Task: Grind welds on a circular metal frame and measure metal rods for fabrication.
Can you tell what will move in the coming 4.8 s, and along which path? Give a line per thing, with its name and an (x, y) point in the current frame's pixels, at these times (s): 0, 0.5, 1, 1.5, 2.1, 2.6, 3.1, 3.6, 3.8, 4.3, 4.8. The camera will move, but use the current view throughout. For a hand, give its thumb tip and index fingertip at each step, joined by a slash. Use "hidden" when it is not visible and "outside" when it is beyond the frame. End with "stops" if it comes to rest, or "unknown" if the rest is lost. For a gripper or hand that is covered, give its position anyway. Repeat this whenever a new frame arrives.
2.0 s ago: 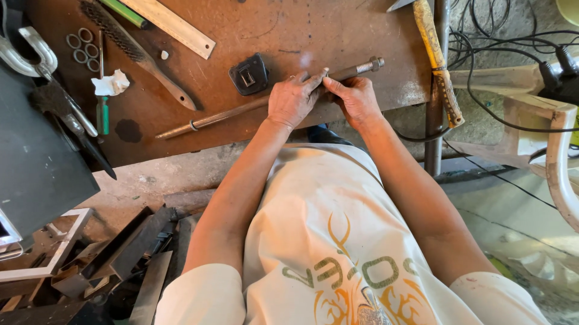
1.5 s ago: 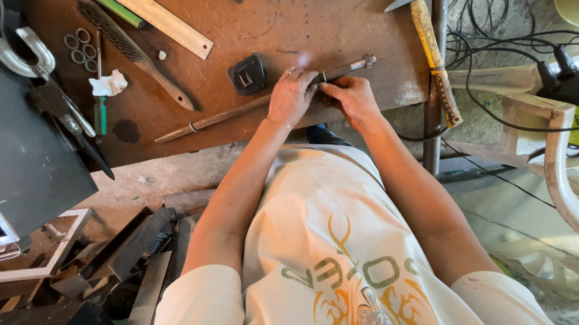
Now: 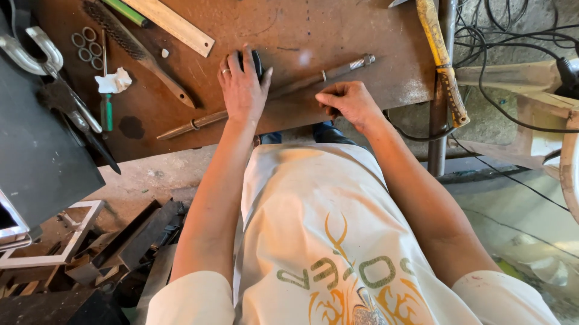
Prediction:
black tape measure: (248, 65) (314, 85) (274, 77) (272, 66) (254, 66) stops
left hand: (270, 73)/(244, 47) (333, 88)/(323, 63) (290, 80)/(283, 72) (288, 71)/(278, 55) (315, 88)/(321, 67) (326, 88)/(325, 69) (326, 86)/(324, 70) (308, 93)/(305, 80) (307, 93)/(299, 76) (305, 96)/(301, 84) (332, 88)/(325, 78)
right hand: (321, 96)/(321, 98) (342, 74)/(341, 69) (368, 48)/(370, 51) (366, 43)/(371, 39) (339, 72)/(337, 85) (340, 72)/(339, 79) (340, 71)/(339, 80) (341, 71)/(340, 79) (345, 73)/(343, 78) (346, 71)/(345, 79) (346, 77)/(342, 82)

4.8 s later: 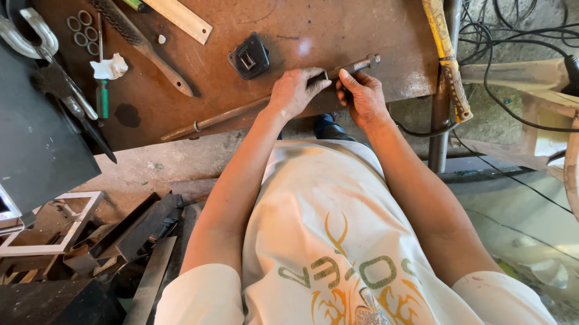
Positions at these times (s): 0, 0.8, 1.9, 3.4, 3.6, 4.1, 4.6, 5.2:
silver locking-pliers ground clamp: (388, 116) (388, 116) (388, 116) (388, 116) (388, 116) (388, 116) (388, 116) (392, 140)
left hand: (330, 83)/(323, 73) (330, 83)/(323, 74) (296, 93)/(300, 77) (314, 102)/(305, 73) (289, 117)/(278, 97) (299, 166)/(294, 156) (387, 151)/(388, 130) (409, 158)/(404, 146)
right hand: (344, 73)/(341, 77) (345, 73)/(341, 76) (342, 72)/(342, 84) (437, 113)/(434, 119) (514, 104)/(505, 113) (447, 145)/(442, 150) (452, 168)/(446, 172) (426, 141)/(410, 158)

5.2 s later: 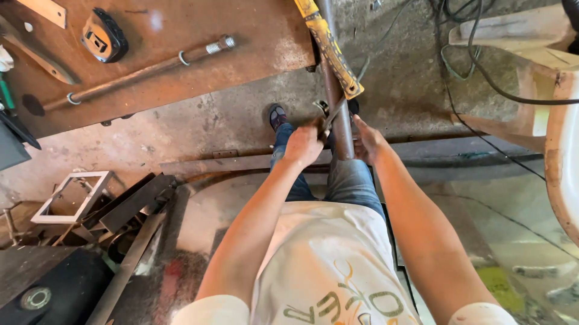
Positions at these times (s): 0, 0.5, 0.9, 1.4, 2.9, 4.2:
silver locking-pliers ground clamp: (324, 119) (331, 161) (355, 161) (352, 153) (329, 65) (339, 71)
left hand: (323, 137)/(320, 124) (346, 194)/(350, 188) (351, 204)/(353, 200) (383, 185)/(398, 177) (390, 128)/(372, 123) (379, 122)/(367, 123)
right hand: (356, 118)/(343, 137) (332, 153)/(327, 157) (360, 144)/(347, 157) (461, 163)/(456, 166) (350, 83)/(351, 73) (353, 91)/(354, 73)

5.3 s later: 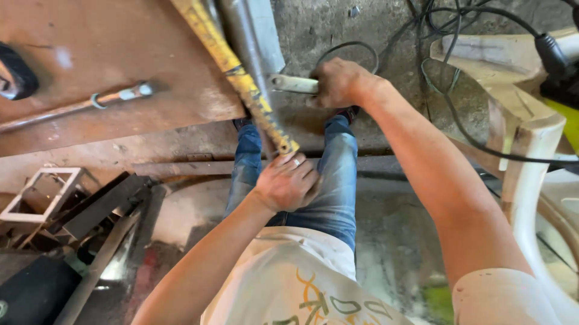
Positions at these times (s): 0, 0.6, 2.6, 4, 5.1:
silver locking-pliers ground clamp: (303, 86) (305, 87) (327, 84) stops
left hand: (320, 180)/(311, 179) (322, 189)/(317, 184) (235, 218)/(230, 214) (236, 240)/(235, 243) (241, 242)/(240, 244)
right hand: (314, 102)/(316, 87) (323, 95)/(324, 81) outside (578, 145)/outside outside

